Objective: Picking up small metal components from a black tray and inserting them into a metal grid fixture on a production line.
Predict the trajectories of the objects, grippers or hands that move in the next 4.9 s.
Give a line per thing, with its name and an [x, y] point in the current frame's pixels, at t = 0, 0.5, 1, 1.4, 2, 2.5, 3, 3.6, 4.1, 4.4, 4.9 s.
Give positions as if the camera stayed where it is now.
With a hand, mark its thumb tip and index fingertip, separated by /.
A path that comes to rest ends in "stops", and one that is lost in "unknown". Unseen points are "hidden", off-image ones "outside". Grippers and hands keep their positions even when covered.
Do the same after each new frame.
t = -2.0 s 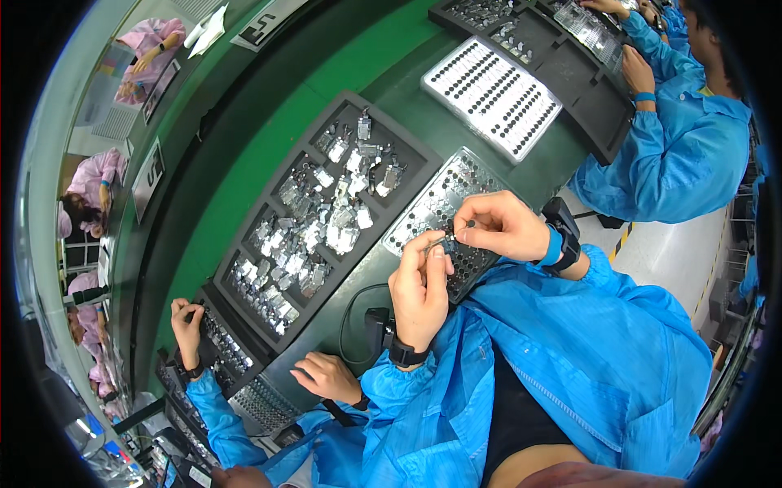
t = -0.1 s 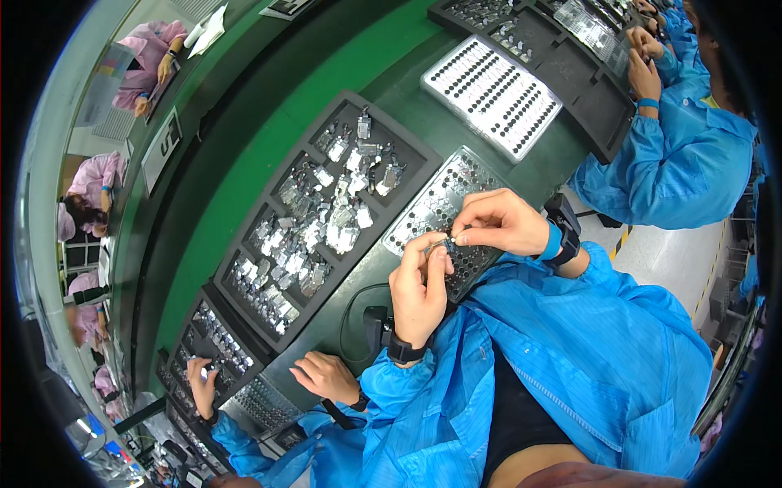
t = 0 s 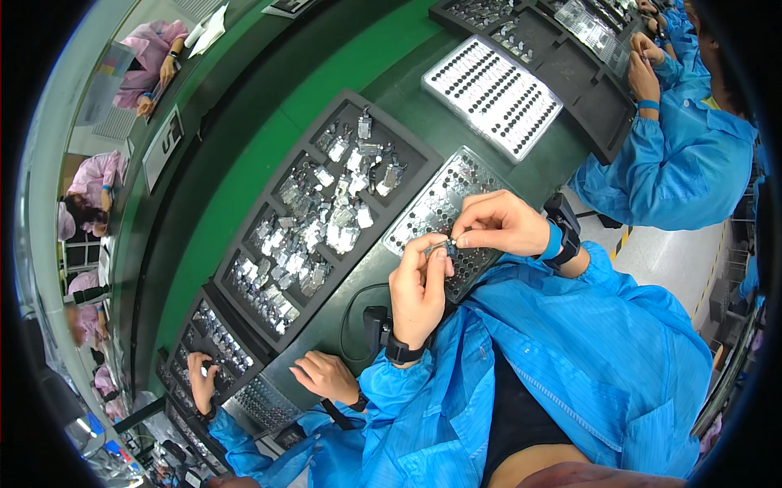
small wired metal component: [447, 246] [451, 251] [457, 248] [456, 238] [393, 185] hidden hidden hidden hidden hidden hidden
left hand: [440, 252]/[441, 238] [445, 255]/[447, 239] [453, 254]/[455, 238] [454, 243]/[453, 232] [396, 188]/[386, 187] [405, 169]/[382, 144] [396, 171]/[374, 149] [413, 191]/[395, 171] [378, 233]/[365, 225] [372, 230]/[360, 224] [375, 227]/[364, 224]
right hand: [462, 244]/[457, 237] [464, 249]/[459, 243] [469, 245]/[464, 243] [480, 221]/[475, 219] [514, 175]/[514, 174] [512, 178]/[513, 177] [511, 178]/[512, 177] [512, 177]/[513, 176] [512, 179]/[514, 178] [509, 179]/[511, 177] [481, 239]/[475, 229]

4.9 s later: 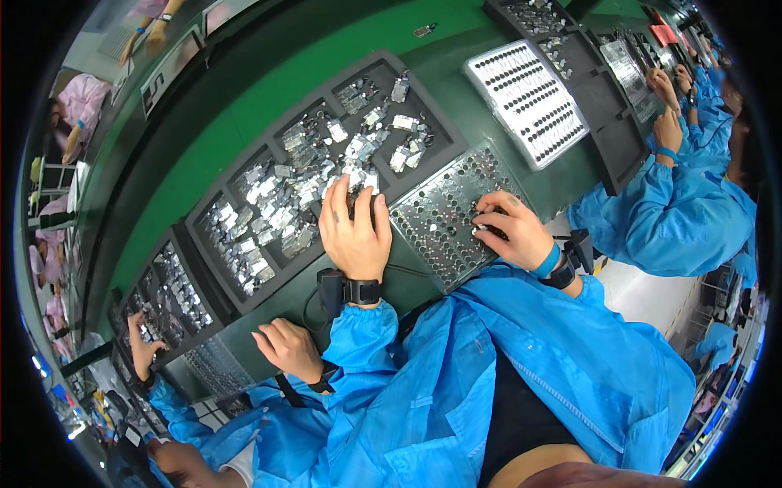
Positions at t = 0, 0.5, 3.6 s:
black foam compartment tray of metal components: [320, 174] [320, 174] [304, 178]
left hand: [376, 198]/[366, 192] [375, 198]/[366, 190] [336, 242]/[310, 240]

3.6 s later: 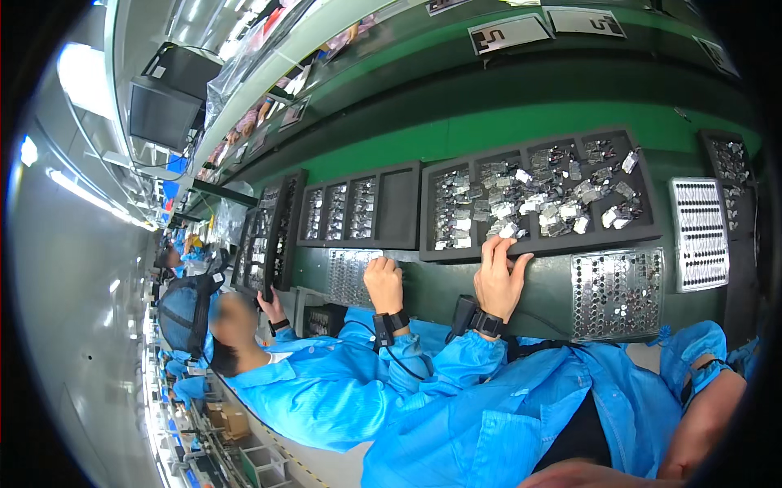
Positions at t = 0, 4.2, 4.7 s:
small wired metal component: hidden [550, 224] [462, 230]
left hand: [527, 254]/[511, 240] [562, 253]/[557, 226] [479, 243]/[473, 228]

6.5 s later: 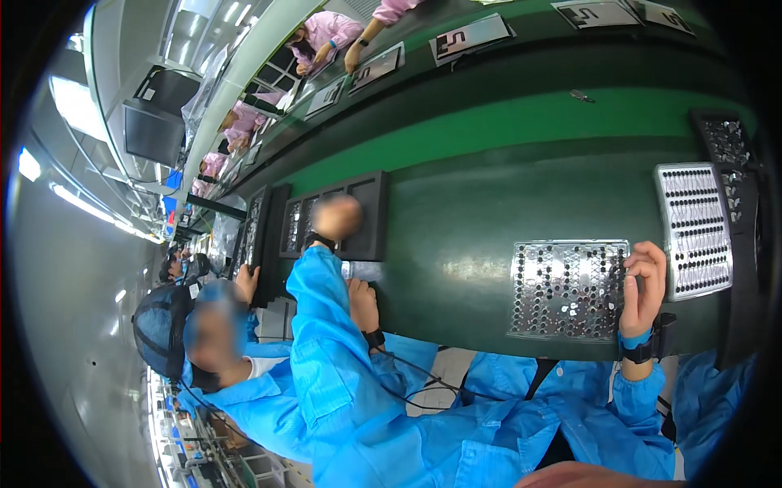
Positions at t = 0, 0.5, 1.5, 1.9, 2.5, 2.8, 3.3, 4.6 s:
small wired metal component: hidden hidden hidden [496, 157] hidden hidden hidden [540, 206]
small silver component with black wired end: [582, 95] [582, 95] [582, 95] [582, 95] [582, 95] [537, 93] [569, 131] [595, 163]
left hand: [349, 205]/[352, 199] [362, 205]/[362, 199] [412, 198]/[412, 192] [498, 168]/[500, 161] [547, 106]/[544, 93] [541, 105]/[536, 99] [576, 130]/[572, 127] [534, 213]/[536, 201]
right hand: [630, 276]/[630, 276] [617, 270]/[617, 269] [597, 280]/[598, 278] [588, 244]/[591, 242] [582, 226]/[581, 221] [581, 222]/[582, 219] [582, 218]/[584, 216] [579, 212]/[576, 209]

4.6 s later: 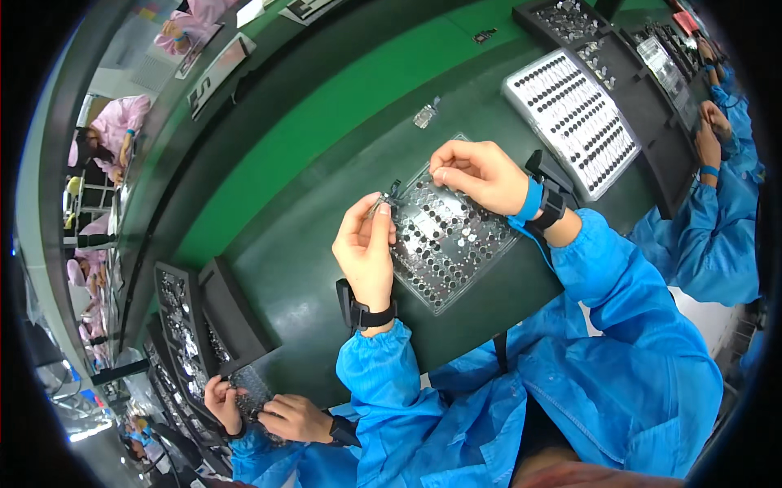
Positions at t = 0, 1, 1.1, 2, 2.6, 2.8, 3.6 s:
small wired metal component: [389, 196] [425, 196] [425, 196] [434, 204] [432, 205] [431, 203] [417, 202]
left hand: [386, 208]/[381, 194] [419, 208]/[414, 194] [420, 209]/[415, 195] [427, 214]/[425, 202] [426, 214]/[424, 202] [423, 209]/[420, 200] [414, 207]/[411, 200]
right hand: [436, 177]/[431, 176] [443, 195]/[443, 181] [443, 195]/[442, 180] [443, 200]/[436, 184] [439, 203]/[438, 186] [436, 200]/[439, 184] [423, 201]/[443, 189]

